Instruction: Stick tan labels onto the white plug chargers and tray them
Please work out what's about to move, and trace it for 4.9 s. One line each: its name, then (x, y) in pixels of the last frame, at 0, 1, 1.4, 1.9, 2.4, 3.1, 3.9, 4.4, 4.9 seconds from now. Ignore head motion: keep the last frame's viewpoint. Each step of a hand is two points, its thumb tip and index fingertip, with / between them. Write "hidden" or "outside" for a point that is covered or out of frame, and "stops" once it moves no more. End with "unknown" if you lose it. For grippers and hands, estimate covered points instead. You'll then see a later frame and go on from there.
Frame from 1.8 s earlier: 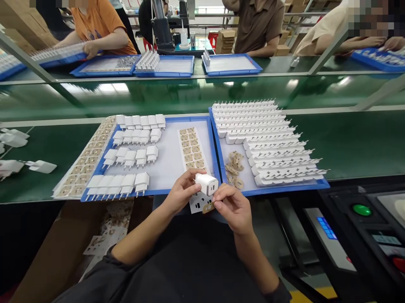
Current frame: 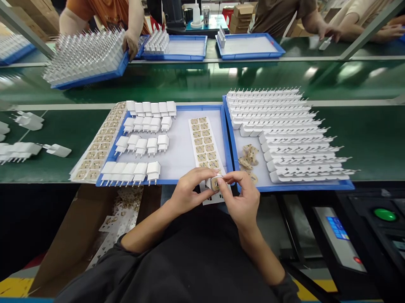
white plug charger: (214, 182) (213, 180) (203, 169) (187, 144) (177, 127) stops
blue tray full of chargers: (87, 59) (87, 59) (87, 59) (87, 59) (87, 59) (87, 59) (267, 24) (367, 12) outside
tan label: (215, 183) (215, 186) (245, 164) hidden hidden hidden hidden hidden hidden
left hand: (218, 189)/(220, 175) (216, 188)/(217, 180) (207, 177)/(203, 165) (183, 128)/(180, 116) (209, 142)/(206, 137) (239, 153)/(226, 150) (232, 156)/(220, 156) (230, 155)/(216, 156) (226, 156)/(216, 155)
right hand: (221, 179)/(222, 179) (220, 179)/(218, 174) (252, 173)/(253, 167) (244, 165)/(240, 160) (306, 123)/(296, 119) (228, 90)/(232, 91) (264, 91)/(266, 94) (330, 97)/(333, 98) (365, 132)/(362, 136)

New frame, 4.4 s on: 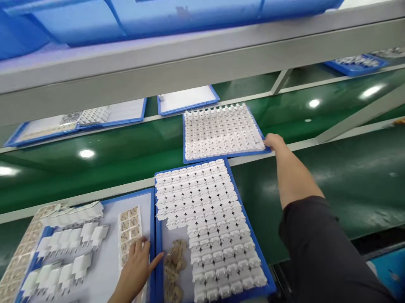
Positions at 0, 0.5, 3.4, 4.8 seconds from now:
blue tray full of chargers: (223, 132) (270, 149) (291, 227) (291, 227)
left hand: (161, 250)/(152, 246) (158, 251)/(153, 244) (131, 295)/(138, 270) (160, 247)/(155, 230)
right hand: (261, 143)/(264, 144) (289, 185)/(290, 186) unknown

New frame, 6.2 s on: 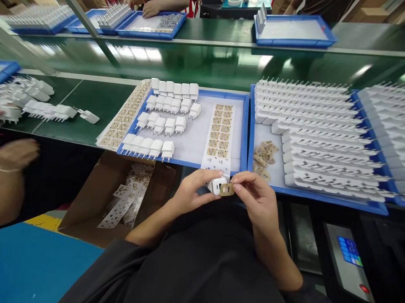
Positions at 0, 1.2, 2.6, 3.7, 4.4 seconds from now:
white plug charger: (217, 185) (217, 185) hidden hidden (205, 92)
tan label: (227, 189) (218, 187) (266, 149) hidden hidden
white sheet of tan labels: (219, 141) (219, 141) (219, 141) (219, 141) (220, 158)
left hand: (221, 197)/(225, 175) (221, 194)/(223, 176) (213, 130)/(206, 123) (212, 86)/(207, 83) (219, 173)/(223, 161)
right hand: (235, 184)/(234, 185) (231, 177)/(232, 171) (268, 159)/(268, 151) (235, 170)/(228, 164) (231, 169)/(230, 166)

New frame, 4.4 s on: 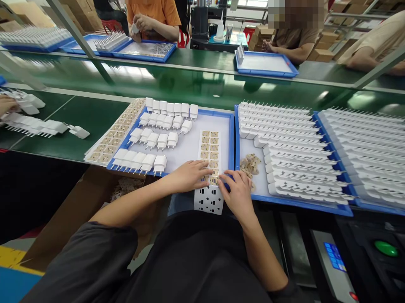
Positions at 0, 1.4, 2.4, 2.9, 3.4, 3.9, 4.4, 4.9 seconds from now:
white plug charger: hidden (263, 162) (223, 192) (224, 192) (224, 193) (222, 189) (222, 187) (224, 191)
tan label: hidden (251, 191) (228, 194) (226, 194) (224, 194) (222, 191) (223, 196) (225, 195)
white sheet of tan labels: (209, 170) (218, 164) stops
left hand: (209, 185)/(212, 173) (265, 167)/(257, 153) (225, 201)/(230, 182) (226, 202)/(230, 183) (225, 200)/(230, 184) (224, 198)/(225, 183) (223, 196)/(229, 189) (226, 200)/(229, 186)
right hand: (219, 180)/(219, 178) (256, 195)/(255, 196) (236, 190)/(236, 190) (234, 190)/(234, 189) (228, 191)/(232, 190) (229, 190)/(229, 184) (228, 190)/(230, 190) (233, 189)/(230, 184)

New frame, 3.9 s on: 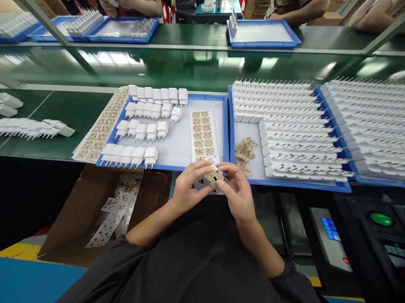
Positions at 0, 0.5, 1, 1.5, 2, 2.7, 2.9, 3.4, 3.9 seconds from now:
white plug charger: (213, 176) (213, 175) (216, 178) (204, 166) (193, 139) (183, 113) stops
tan label: (215, 178) (215, 183) (217, 182) (247, 151) hidden hidden hidden hidden hidden
white sheet of tan labels: (204, 146) (204, 146) (204, 146) (204, 146) (204, 146) (208, 168) (205, 168) (203, 162) (206, 155)
left hand: (217, 185)/(216, 170) (216, 183)/(220, 176) (220, 187)/(220, 173) (207, 171)/(203, 159) (191, 114)/(187, 108) (203, 145)/(206, 137) (205, 162)/(212, 154) (206, 160)/(212, 153) (232, 146)/(235, 135)
right hand: (222, 177)/(221, 170) (220, 177)/(222, 176) (225, 176)/(222, 171) (248, 156)/(247, 149) (245, 159)/(241, 154) (215, 186)/(208, 181) (214, 175)/(211, 169) (207, 172)/(205, 173) (242, 178)/(239, 178)

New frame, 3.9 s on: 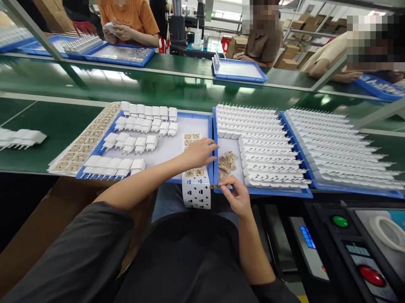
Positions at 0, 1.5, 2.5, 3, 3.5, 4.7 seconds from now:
tan label: (215, 186) (194, 203) (199, 191) (198, 191) (197, 190) (195, 196)
left hand: (215, 158)/(218, 149) (195, 195)/(194, 179) (198, 199)/(198, 182) (198, 199)/(198, 182) (197, 197)/(194, 183) (195, 194)/(192, 178)
right hand: (223, 186)/(221, 186) (201, 195)/(201, 196) (207, 186)/(207, 186) (203, 187)/(205, 187) (204, 184)/(205, 176) (204, 195)/(202, 197)

